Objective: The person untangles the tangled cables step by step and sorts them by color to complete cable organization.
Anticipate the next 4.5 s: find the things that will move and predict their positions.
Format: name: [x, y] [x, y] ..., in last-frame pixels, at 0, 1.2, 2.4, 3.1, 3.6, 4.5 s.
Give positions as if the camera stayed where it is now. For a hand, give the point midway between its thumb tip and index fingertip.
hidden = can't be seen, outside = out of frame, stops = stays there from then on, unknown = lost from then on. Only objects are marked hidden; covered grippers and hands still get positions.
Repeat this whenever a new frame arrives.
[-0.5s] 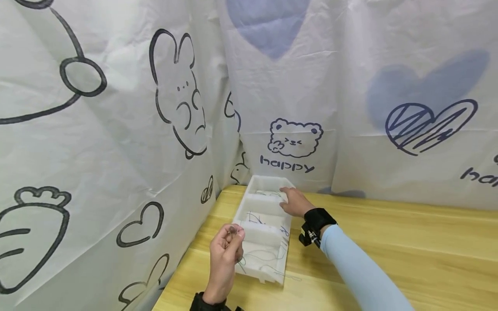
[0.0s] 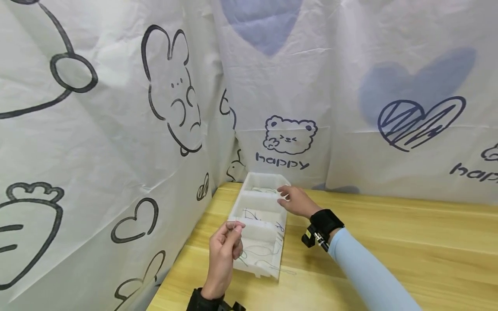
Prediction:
thin green cable: [242, 255] [253, 247] [254, 222] [230, 216] [251, 222] [265, 233]
left hand: [240, 227] [254, 226] [227, 221] [232, 226] [247, 235] [250, 240]
right hand: [276, 196] [268, 214] [282, 227] [256, 231] [251, 229] [278, 224]

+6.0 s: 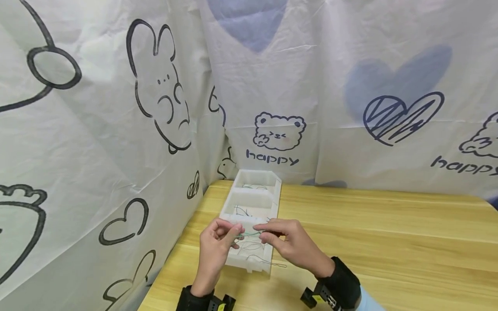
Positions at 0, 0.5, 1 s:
thin green cable: [251, 234] [255, 200] [260, 177]
left hand: [236, 227] [229, 227] [222, 231]
right hand: [255, 234] [270, 210] [271, 182]

